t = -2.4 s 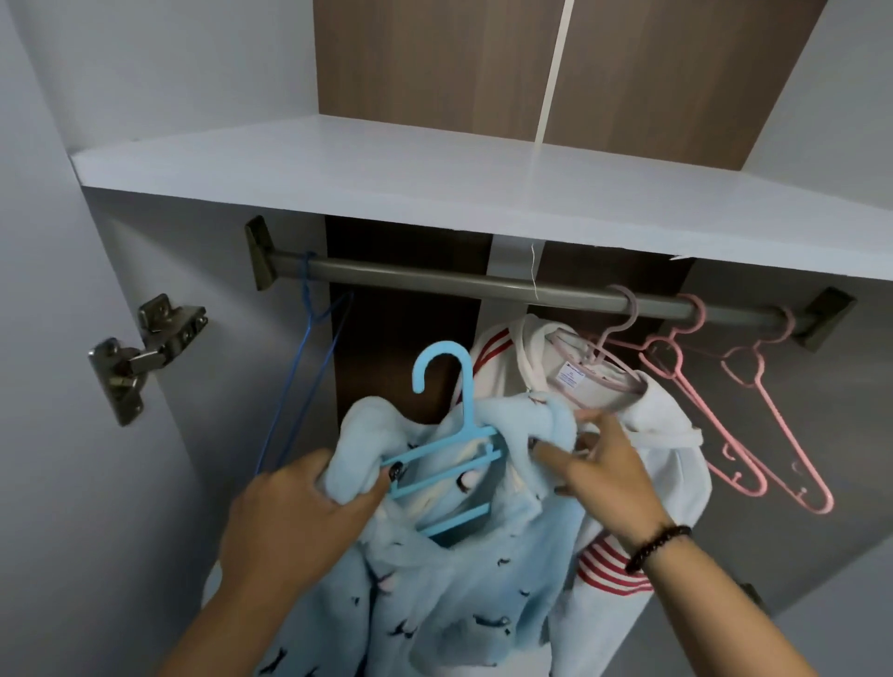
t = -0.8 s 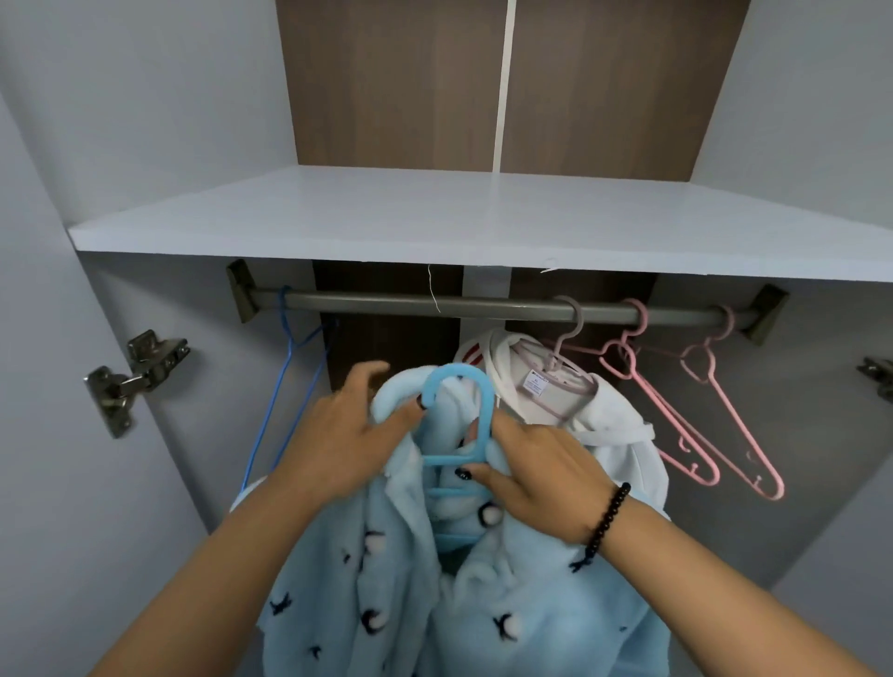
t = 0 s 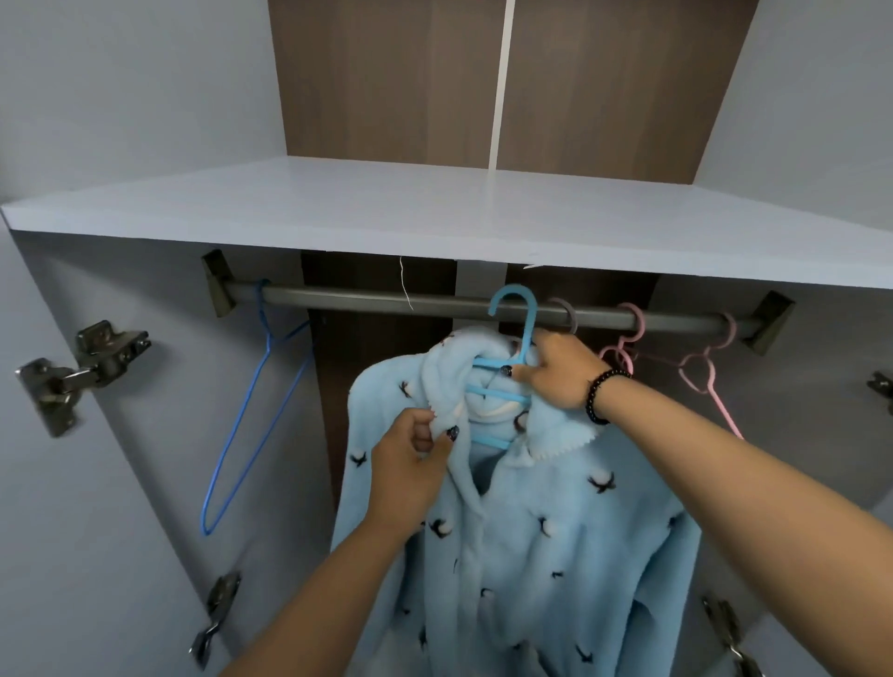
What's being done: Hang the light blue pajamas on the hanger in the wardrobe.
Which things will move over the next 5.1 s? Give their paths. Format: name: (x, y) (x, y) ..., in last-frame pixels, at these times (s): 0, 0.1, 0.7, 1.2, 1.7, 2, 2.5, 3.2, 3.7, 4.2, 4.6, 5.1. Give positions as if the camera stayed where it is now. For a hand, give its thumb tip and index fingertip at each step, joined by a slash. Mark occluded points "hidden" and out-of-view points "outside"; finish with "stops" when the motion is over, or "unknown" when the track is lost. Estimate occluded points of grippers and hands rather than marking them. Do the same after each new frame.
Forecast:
light blue pajama top: (509, 530) (510, 512) (485, 498) (476, 479) (498, 489) (503, 489) (495, 487) (484, 487) (476, 492) stops
left hand: (447, 431)/(442, 420) (440, 417)/(435, 401) (439, 414)/(429, 426) (447, 415)/(427, 442) (444, 421)/(446, 425) (449, 421)/(447, 420) (437, 402)/(441, 393) (429, 401)/(434, 390) (428, 402)/(433, 392) (427, 417)/(431, 404) (423, 413)/(436, 394) (444, 409)/(442, 399)
right hand: (508, 365)/(514, 357) (504, 350)/(516, 353) (507, 361)/(522, 351) (516, 442)/(502, 414) (490, 424)/(492, 418) (520, 423)/(525, 426) (494, 413)/(485, 409) (459, 420)/(455, 411) (448, 394)/(444, 387) (442, 402)/(446, 416) (447, 394)/(438, 397) (454, 403)/(442, 399)

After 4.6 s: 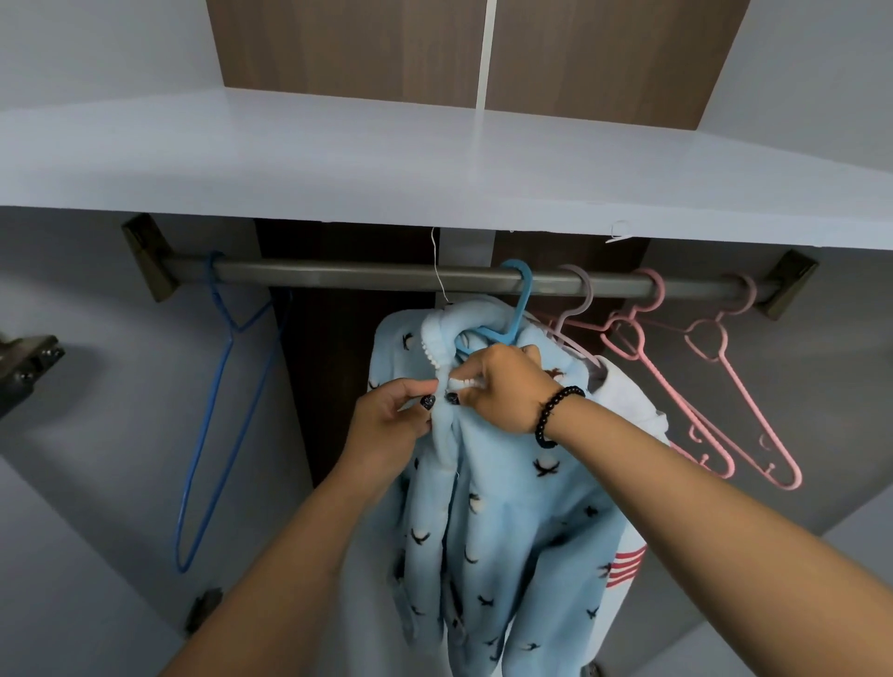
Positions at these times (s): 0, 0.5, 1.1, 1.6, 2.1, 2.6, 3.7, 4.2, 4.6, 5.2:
light blue pajama top: (495, 496) (493, 488) (503, 485) (502, 484) (491, 481) (500, 480) (504, 477) (510, 472) (485, 495) (419, 466)
light blue plastic hanger: (508, 335) (508, 335) (508, 335) (508, 335) (508, 335) (508, 335) (508, 335) (508, 335) (510, 318) (460, 320)
white hoodie with red stripes: (631, 537) (631, 537) (631, 537) (631, 537) (631, 537) (631, 537) (631, 537) (631, 537) (631, 537) (536, 498)
left hand: (426, 407)/(442, 385) (452, 401)/(448, 390) (468, 406)/(459, 394) (462, 395)/(466, 392) (467, 389)/(465, 400) (475, 410)/(491, 402) (449, 400)/(455, 401) (491, 343)/(462, 343) (526, 365)/(477, 328) (431, 378)/(428, 334)
right hand: (455, 384)/(443, 386) (462, 393)/(448, 389) (472, 390)/(445, 375) (479, 396)/(460, 378) (485, 387)/(472, 380) (488, 393)/(475, 394) (573, 384)/(570, 356) (567, 418)/(572, 426) (538, 435)/(517, 403) (505, 342)/(499, 345)

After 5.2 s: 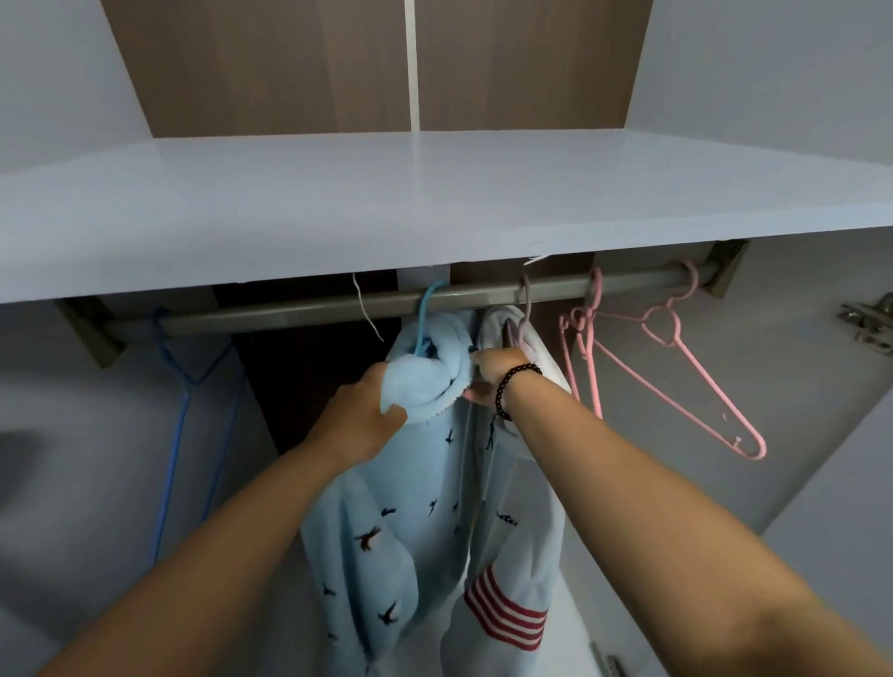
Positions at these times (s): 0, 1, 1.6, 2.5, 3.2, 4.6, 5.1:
light blue pajama top: (398, 496) (405, 490) (447, 506) (557, 524) (516, 524) hidden hidden
light blue plastic hanger: (420, 342) (418, 347) (436, 343) (522, 344) (512, 360) hidden hidden
white hoodie with red stripes: (516, 510) (519, 492) (536, 495) (622, 506) (608, 528) hidden hidden
left hand: (400, 404)/(392, 359) (402, 420)/(394, 367) (441, 474)/(427, 374) (568, 504)/(498, 424) (646, 670)/(654, 639) unknown
right hand: (470, 355)/(465, 359) (466, 324)/(449, 317) (545, 370)/(553, 337) (634, 487)/(618, 457) outside unknown

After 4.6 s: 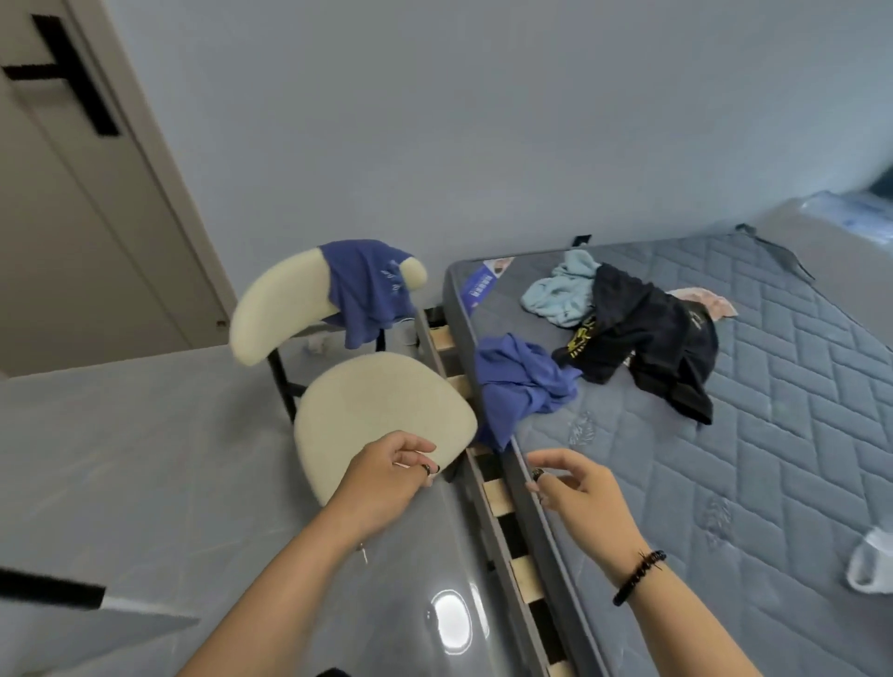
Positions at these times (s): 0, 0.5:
left hand: (420, 474)/(436, 452) (493, 359)/(506, 353)
right hand: (541, 479)/(524, 464) (561, 386)/(554, 374)

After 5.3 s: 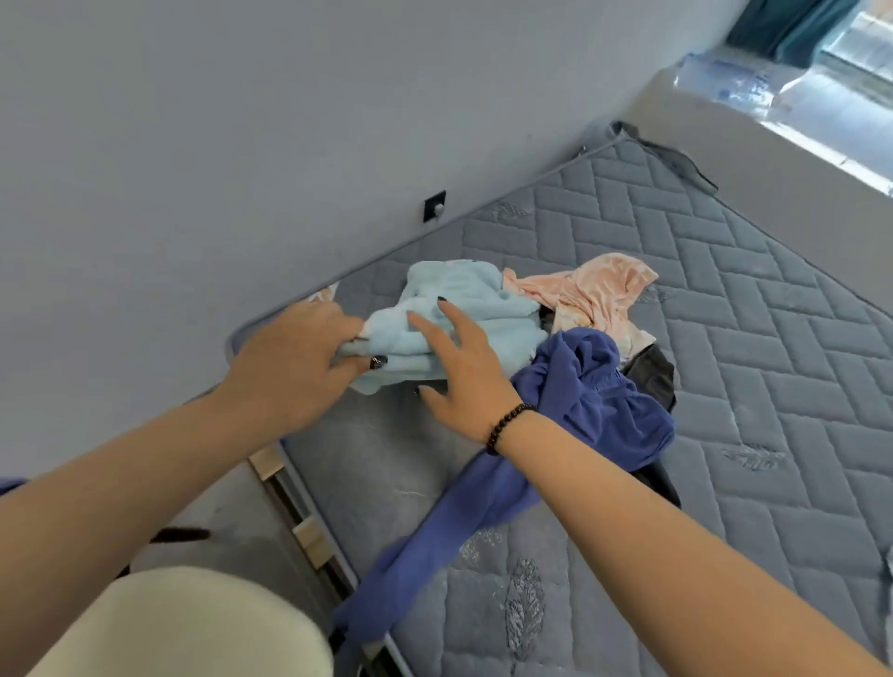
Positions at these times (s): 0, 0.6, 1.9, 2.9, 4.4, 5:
right hand: (421, 387)/(415, 319) outside unknown

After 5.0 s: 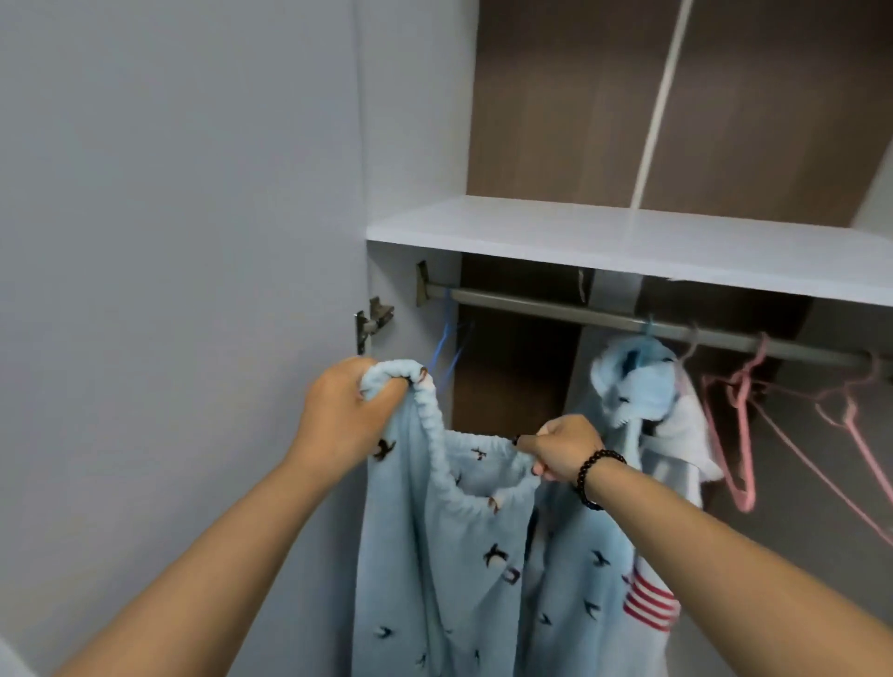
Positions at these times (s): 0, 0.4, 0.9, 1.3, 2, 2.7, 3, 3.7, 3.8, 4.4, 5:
light blue pajama pants: (444, 544) (407, 464) (411, 455) (420, 468) (376, 626) outside outside outside outside outside outside
blue wire hanger: (446, 346) (444, 343) (455, 342) (478, 365) (549, 474) (647, 558) (683, 543) (547, 580) (545, 581) (535, 487) (513, 498)
left hand: (395, 378)/(384, 398) (380, 357)/(367, 375) (387, 374)/(380, 382) (397, 386)/(381, 397) (414, 466)/(368, 471) (397, 497)/(347, 475) (389, 481)/(337, 463) (529, 519)/(501, 584) (523, 527)/(497, 555) (528, 447)/(497, 517) (490, 464)/(445, 544)
right hand: (521, 442)/(531, 456) (417, 369)/(427, 375) (424, 360)/(423, 353) (471, 375)/(462, 360) (581, 502)/(565, 519) (775, 591)/(783, 658) (846, 570)/(853, 644) (661, 597)/(696, 670) (654, 604)/outside outside outside

